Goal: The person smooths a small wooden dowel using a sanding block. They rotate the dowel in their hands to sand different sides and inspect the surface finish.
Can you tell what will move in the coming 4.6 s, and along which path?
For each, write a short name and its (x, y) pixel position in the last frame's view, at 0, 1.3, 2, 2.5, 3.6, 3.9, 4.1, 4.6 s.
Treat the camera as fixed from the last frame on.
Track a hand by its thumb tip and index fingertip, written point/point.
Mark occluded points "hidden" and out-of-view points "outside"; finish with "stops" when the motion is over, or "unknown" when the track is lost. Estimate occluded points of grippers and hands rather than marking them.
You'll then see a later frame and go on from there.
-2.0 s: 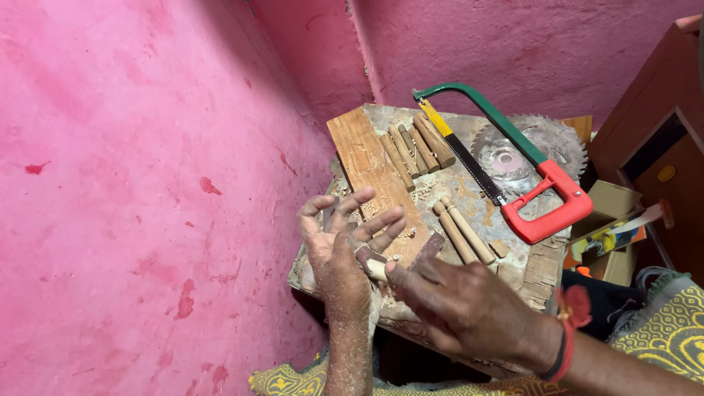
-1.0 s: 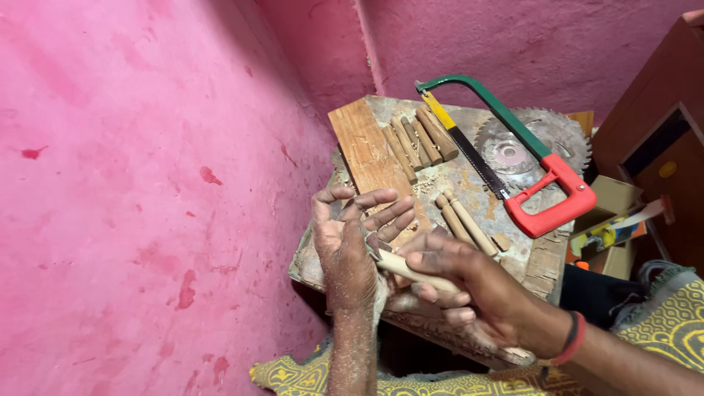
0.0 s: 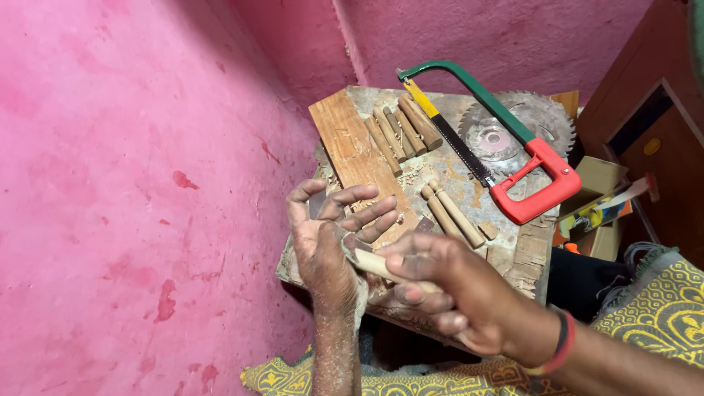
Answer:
pale wooden dowel with rounded knob: (387, 270) (400, 274) (398, 276) (393, 270) (370, 258) (394, 274) (392, 257) (396, 271)
left hand: (333, 206)/(321, 184) (346, 204)/(325, 176) (348, 210)/(332, 181) (351, 219)/(332, 172) (334, 203)/(315, 184) (341, 213)/(328, 187) (333, 210)/(318, 193) (344, 209)/(326, 185)
right hand: (400, 260)/(392, 258) (403, 270)/(392, 266) (392, 292)/(385, 267) (398, 275)/(391, 262) (389, 289)/(384, 260) (397, 264)/(388, 261) (394, 266)/(391, 241) (400, 262)/(390, 259)

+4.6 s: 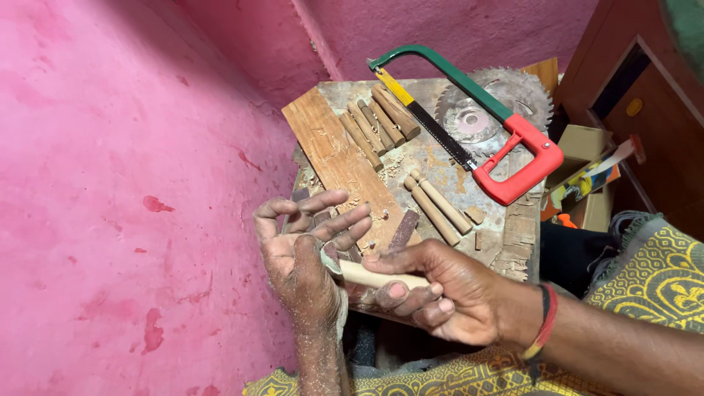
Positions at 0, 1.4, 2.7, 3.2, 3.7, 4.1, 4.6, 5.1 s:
pale wooden dowel with rounded knob: (376, 278) (377, 269) (386, 271) (364, 270) (356, 270) (382, 279) (356, 273) (379, 263)
left hand: (315, 223)/(292, 201) (314, 216)/(293, 215) (325, 227)/(305, 197) (314, 225)/(295, 193) (314, 214)/(302, 203) (322, 230)/(300, 191) (315, 222)/(293, 187) (302, 213)/(279, 190)
right hand: (378, 269)/(370, 267) (376, 258)/(368, 241) (378, 275)/(369, 255) (382, 284)/(370, 260) (383, 302)/(365, 277) (383, 278)/(372, 264) (381, 302)/(365, 278) (380, 300)/(361, 275)

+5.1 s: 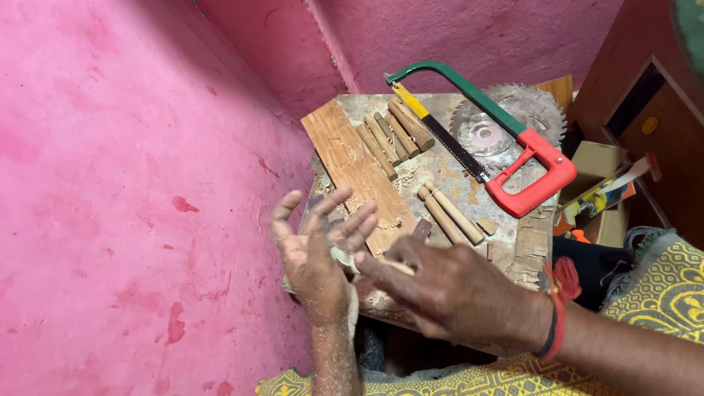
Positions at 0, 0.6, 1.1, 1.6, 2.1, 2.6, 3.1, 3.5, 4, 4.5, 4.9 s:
pale wooden dowel with rounded knob: (394, 266) (384, 271) (388, 279) (395, 257) (389, 248) (391, 249) (388, 245) (400, 217) (422, 194) (432, 186) (466, 156)
worn maroon sandpaper sheet: (343, 260) (346, 260) (346, 258) (320, 270) (321, 284) (327, 278) (331, 269) (333, 264) (366, 246) (357, 226) (333, 230)
left hand: (320, 214)/(298, 190) (324, 217)/(300, 189) (336, 226)/(309, 178) (315, 230)/(333, 214) (328, 239)/(344, 218) (350, 245)/(350, 219) (332, 229)/(340, 217) (278, 230)/(330, 206) (295, 219)/(355, 197) (340, 239)/(334, 232) (323, 241)/(319, 246)
right hand: (393, 302)/(376, 277) (395, 288)/(381, 261) (394, 262)/(377, 272) (408, 240)/(392, 250) (405, 253)/(388, 243) (396, 263)/(389, 243) (403, 240)/(389, 249) (400, 239)/(396, 246) (390, 246)/(412, 233) (410, 208)/(418, 222) (442, 170)/(437, 183)

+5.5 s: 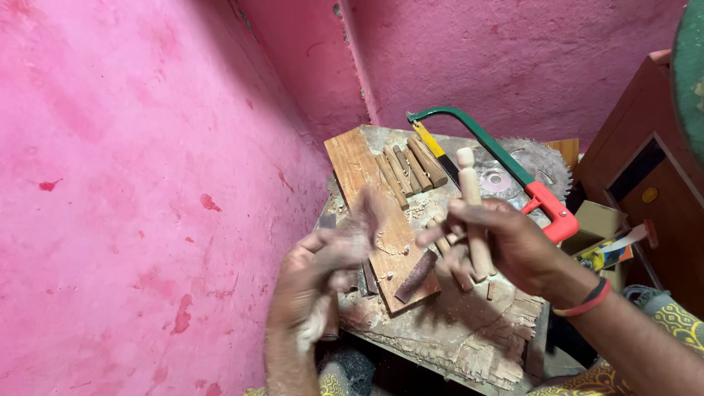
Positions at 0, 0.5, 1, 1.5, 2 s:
pale wooden dowel with rounded knob: (474, 211) (462, 204) (430, 236) (438, 233) (437, 237)
worn maroon sandpaper sheet: (361, 223) (339, 253) (385, 264) (389, 250) (381, 250)
left hand: (351, 247)/(347, 246) (351, 257)/(341, 263) (368, 252)/(360, 251) (378, 261)/(370, 239) (366, 249)/(355, 240)
right hand: (460, 206)/(456, 229) (444, 218)/(450, 232) (420, 246)/(423, 265) (418, 246)/(428, 260) (413, 253)/(429, 264)

